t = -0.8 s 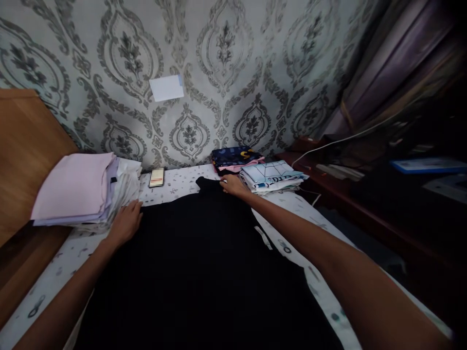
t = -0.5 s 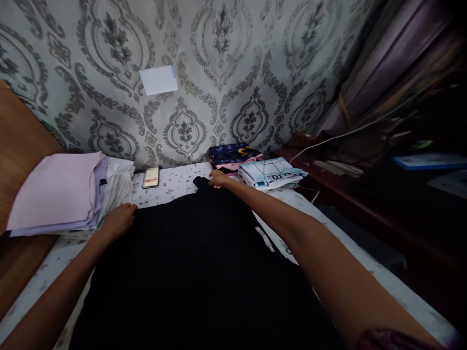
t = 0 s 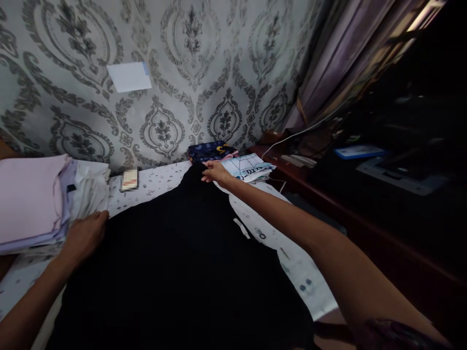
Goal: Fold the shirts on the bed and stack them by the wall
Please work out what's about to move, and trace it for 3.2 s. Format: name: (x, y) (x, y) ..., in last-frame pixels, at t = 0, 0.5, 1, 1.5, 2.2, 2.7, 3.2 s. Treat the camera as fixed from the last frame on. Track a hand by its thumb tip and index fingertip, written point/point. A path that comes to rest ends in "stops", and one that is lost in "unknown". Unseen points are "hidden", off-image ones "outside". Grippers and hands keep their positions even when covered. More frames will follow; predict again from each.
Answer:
black shirt: (179, 269) (178, 282) (177, 291) (184, 284) (187, 278) (180, 294) (190, 297)
left hand: (102, 220)/(105, 223) (95, 237)/(102, 232) (88, 240)/(95, 237) (180, 231)/(182, 213) (216, 224)/(222, 223) (224, 237)/(227, 235) (158, 231)/(163, 224)
right hand: (201, 174)/(202, 168) (223, 214)/(218, 210) (228, 218)/(226, 215) (233, 197)/(224, 195) (227, 194)/(218, 192) (228, 191)/(222, 188) (209, 245)/(202, 227)

